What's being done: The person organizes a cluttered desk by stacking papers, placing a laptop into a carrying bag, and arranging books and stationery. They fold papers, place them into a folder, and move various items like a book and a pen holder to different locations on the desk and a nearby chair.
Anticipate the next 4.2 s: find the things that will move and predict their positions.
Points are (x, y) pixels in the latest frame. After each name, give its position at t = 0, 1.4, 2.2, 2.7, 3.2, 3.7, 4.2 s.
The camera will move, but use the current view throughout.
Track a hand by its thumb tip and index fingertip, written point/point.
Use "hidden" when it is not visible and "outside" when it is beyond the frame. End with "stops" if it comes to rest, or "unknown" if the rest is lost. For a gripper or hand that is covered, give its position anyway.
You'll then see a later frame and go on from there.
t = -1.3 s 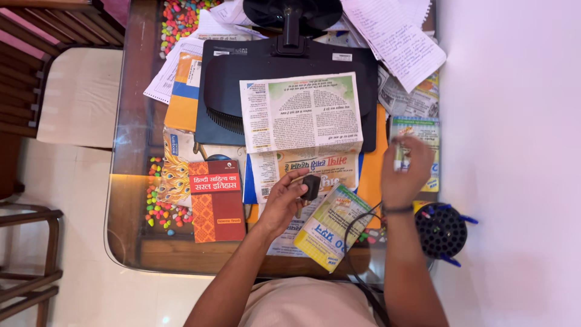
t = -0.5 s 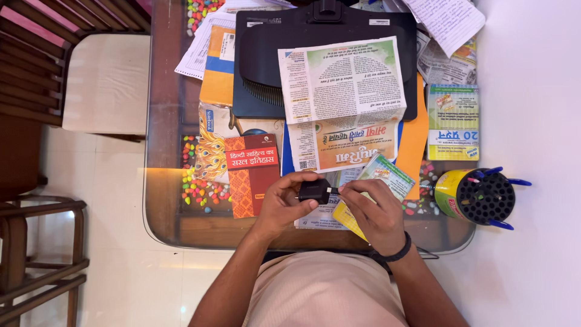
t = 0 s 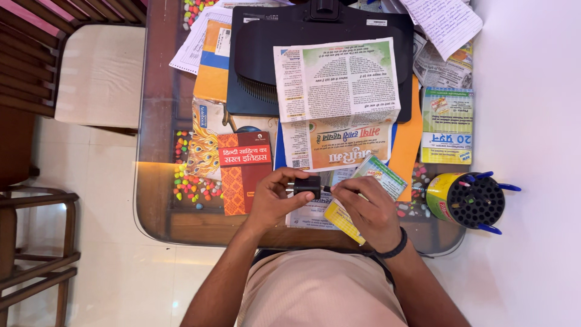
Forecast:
black charger adapter: (307, 187) (161, 197) (137, 197) (176, 217) (185, 174) (236, 179) (193, 187)
black USB cable: (329, 189) (204, 166) (181, 151) (229, 156) (255, 157) (257, 223) (214, 231)
left hand: (310, 197)/(307, 176) (148, 196)/(141, 193) (125, 196)/(126, 191) (136, 209)/(163, 207) (183, 193)/(179, 196) (213, 189)/(213, 183) (160, 193)/(164, 180)
right hand: (338, 195)/(337, 187) (219, 197)/(221, 193) (185, 199)/(177, 194) (244, 196)/(249, 192) (270, 202)/(274, 196) (268, 203)/(271, 199) (224, 217)/(229, 204)

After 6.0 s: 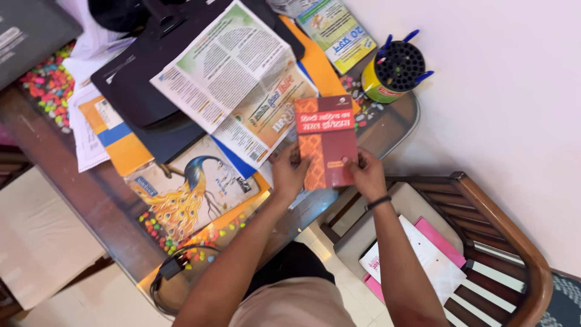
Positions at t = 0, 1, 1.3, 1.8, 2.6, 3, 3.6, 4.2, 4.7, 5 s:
red Hindi book: (326, 142) (317, 172) (177, 207) (1, 249) (34, 210) (40, 224) stops
Hindi newspaper with orange masthead: (238, 89) (238, 89) (238, 89) (238, 89) (238, 89) (238, 89) (238, 89) (238, 89) (226, 80) (202, 89)
left hand: (311, 156)/(301, 139) (285, 193)/(278, 169) (151, 238)/(146, 210) outside (22, 232)/(8, 225) outside (79, 316)/(91, 303) (218, 227)/(220, 218) (228, 162)/(224, 153) (210, 168)/(191, 156)
right hand: (344, 159)/(345, 153) (334, 194)/(340, 180) (197, 225)/(204, 209) (32, 258)/(37, 237) (62, 214)/(61, 201) outside (105, 308)/(106, 299) (255, 193)/(254, 186) (231, 88)/(218, 77) (243, 84)/(240, 75)

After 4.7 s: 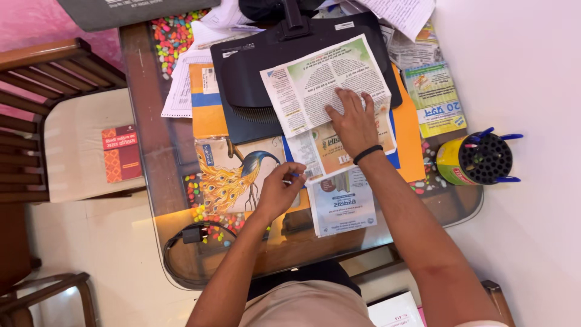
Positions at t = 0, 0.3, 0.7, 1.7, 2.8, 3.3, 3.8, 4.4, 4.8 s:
yellow-green question booklets: (434, 99) (434, 99) (434, 99) (434, 99) (434, 99) (434, 99) (434, 99) (425, 96) (426, 88)
Hindi newspaper with orange masthead: (329, 109) (314, 114) (339, 190) (389, 227) (392, 217) (385, 209) (398, 197) stops
folded blue-white newspaper: (342, 200) (342, 200) (329, 136) (423, 207) (428, 204) (419, 197) (407, 201) stops
left hand: (304, 178)/(303, 169) (288, 177)/(275, 159) (320, 188)/(318, 179) (365, 204)/(369, 194) (367, 196)/(367, 195) (365, 233)/(371, 220) (422, 162)/(421, 150) (432, 125)/(418, 111) (438, 126)/(428, 112)
right hand: (333, 120)/(328, 108) (355, 129)/(356, 121) (364, 166)/(363, 165) (394, 246)/(400, 238) (399, 227)/(406, 228) (396, 227)/(410, 228) (462, 140)/(465, 138) (429, 97)/(442, 82) (436, 88)/(439, 75)

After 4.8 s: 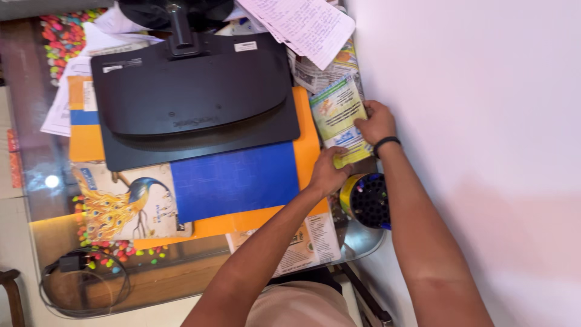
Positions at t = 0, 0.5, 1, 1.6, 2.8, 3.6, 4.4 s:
yellow-green question booklets: (342, 122) (311, 201) (81, 324) outside (47, 146) outside outside
left hand: (352, 165)/(345, 148) (275, 213)/(268, 182) outside/(81, 312) outside (37, 164)/(34, 156) (8, 190)/(20, 180) (51, 213)/(64, 207)
right hand: (355, 121)/(360, 106) (332, 220)/(341, 192) (113, 322)/(121, 295) outside (66, 155)/(73, 139) outside (52, 280)/(61, 273)

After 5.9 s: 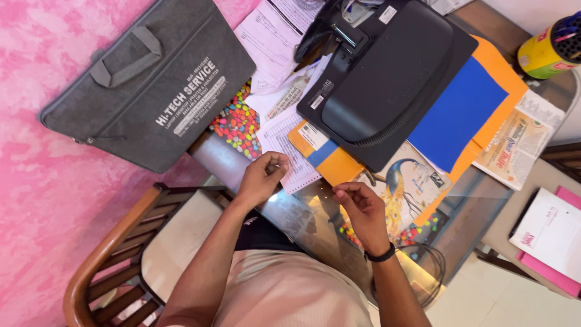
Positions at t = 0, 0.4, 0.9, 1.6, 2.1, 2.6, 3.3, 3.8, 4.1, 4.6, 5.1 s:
small purple pencil: hidden hidden hidden hidden hidden hidden (377, 133) (511, 132) outside outside outside
left hand: (286, 169)/(286, 162) (271, 124)/(271, 115) (265, 95)/(264, 89) (255, 88)/(260, 86) (269, 96)/(272, 92) (261, 93)/(259, 87) (364, 120)/(368, 110) (520, 128)/(523, 118) outside outside outside
right hand: (339, 196)/(337, 190) (295, 132)/(297, 125) (299, 90)/(300, 88) (294, 91)/(296, 91) (294, 92)/(297, 88) (278, 87)/(275, 71) (375, 138)/(380, 133) (503, 141)/(511, 134) (560, 98)/(577, 78) (561, 84)/outside (571, 82)/outside

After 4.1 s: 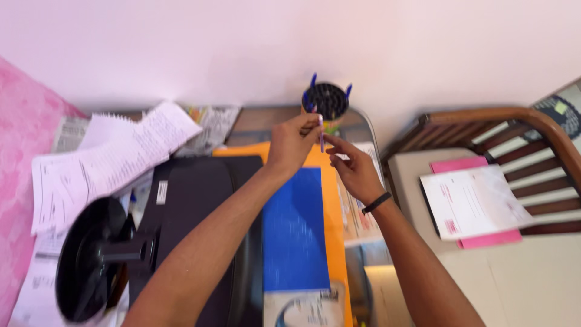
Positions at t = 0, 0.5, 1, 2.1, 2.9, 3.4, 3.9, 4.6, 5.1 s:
small purple pencil: (321, 133) (322, 99) (318, 109) hidden hidden hidden hidden hidden hidden
stack of printed answer sheets with round seal: (38, 286) (38, 286) (38, 286) (38, 286) (92, 260) (91, 255) (71, 256) (39, 268) outside
left hand: (323, 129)/(321, 120) (321, 102)/(320, 94) (315, 110)/(313, 100) outside (151, 301)/(128, 273) (119, 297)/(120, 291) (103, 322)/(93, 316) outside outside
right hand: (332, 159)/(327, 138) (331, 132)/(324, 107) (331, 134)/(325, 114) outside outside/(110, 323) outside/(111, 314) (68, 265)/(101, 258) (55, 302)/(68, 284) outside

